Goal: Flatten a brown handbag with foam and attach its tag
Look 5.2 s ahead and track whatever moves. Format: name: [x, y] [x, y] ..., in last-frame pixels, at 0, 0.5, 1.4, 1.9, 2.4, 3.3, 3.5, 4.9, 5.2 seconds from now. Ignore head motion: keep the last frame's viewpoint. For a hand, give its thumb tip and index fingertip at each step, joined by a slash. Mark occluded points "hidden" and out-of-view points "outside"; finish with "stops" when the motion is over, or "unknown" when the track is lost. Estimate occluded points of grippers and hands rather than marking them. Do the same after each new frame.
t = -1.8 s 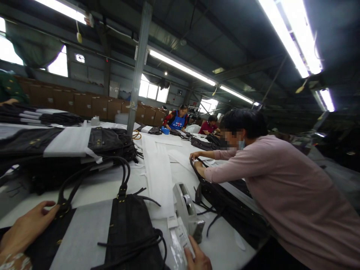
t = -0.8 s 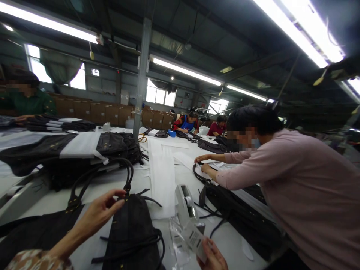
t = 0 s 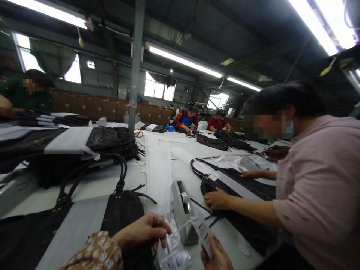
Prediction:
white hang tag with string: [202, 233] [198, 238] [192, 238] [65, 232] [101, 236] hidden hidden hidden hidden
left hand: [169, 234]/[170, 234] [166, 255]/[173, 217] [160, 259]/[155, 259] [86, 197]/[87, 199] [63, 210]/[66, 213] [36, 225]/[35, 212] [24, 217]/[21, 208] [60, 193]/[63, 192] [57, 191]/[58, 192]
right hand: [208, 234]/[210, 235] [204, 240]/[205, 238] [200, 239]/[200, 237] unknown

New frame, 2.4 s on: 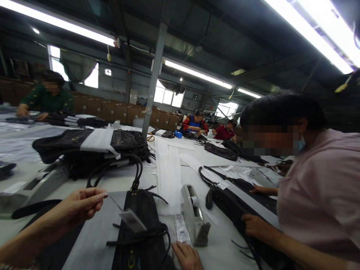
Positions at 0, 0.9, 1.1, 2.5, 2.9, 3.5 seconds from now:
left hand: [107, 195]/[106, 199] [95, 202]/[92, 193] [89, 195]/[83, 189] [89, 184]/[91, 184] [87, 183]/[87, 184] [86, 187]/[89, 185]
right hand: [177, 266]/[171, 244] [94, 207]/[91, 210] [90, 199]/[85, 208] [92, 185]/[90, 190] [89, 186]/[87, 192] [84, 183]/[86, 188]

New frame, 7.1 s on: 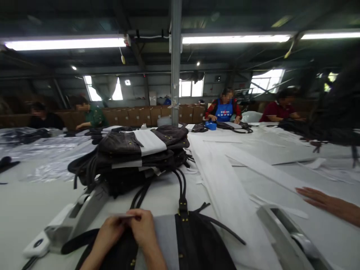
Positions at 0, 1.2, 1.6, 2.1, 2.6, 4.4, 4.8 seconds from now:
white hang tag with string: [123, 218] [127, 222] [127, 225] [101, 225] [104, 243] [132, 255] hidden
dark brown handbag with foam band: [164, 246] [164, 246] [164, 246] [164, 246] [164, 246] [158, 239] [157, 230]
right hand: [126, 218]/[126, 215] [129, 220]/[131, 226] [128, 224]/[131, 230] [140, 206]/[137, 208] [135, 213]/[133, 213] [156, 186]/[157, 184] [154, 170]/[157, 173]

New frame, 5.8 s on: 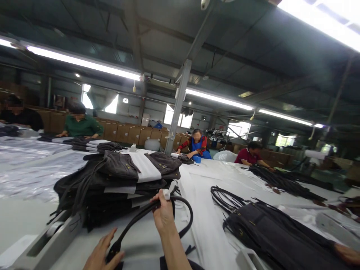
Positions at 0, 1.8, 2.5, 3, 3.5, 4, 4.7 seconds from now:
dark brown handbag with foam band: [152, 266] outside outside outside outside outside outside
small white foam strip: [167, 194] [183, 211] [202, 220] [195, 212] [194, 207] [211, 230] [211, 230]
right hand: [162, 189]/[161, 193] [155, 224]/[158, 228] [168, 230]/[169, 210] [170, 209]/[164, 214] [156, 205]/[152, 198] [198, 245]/[191, 233] outside/[180, 257]

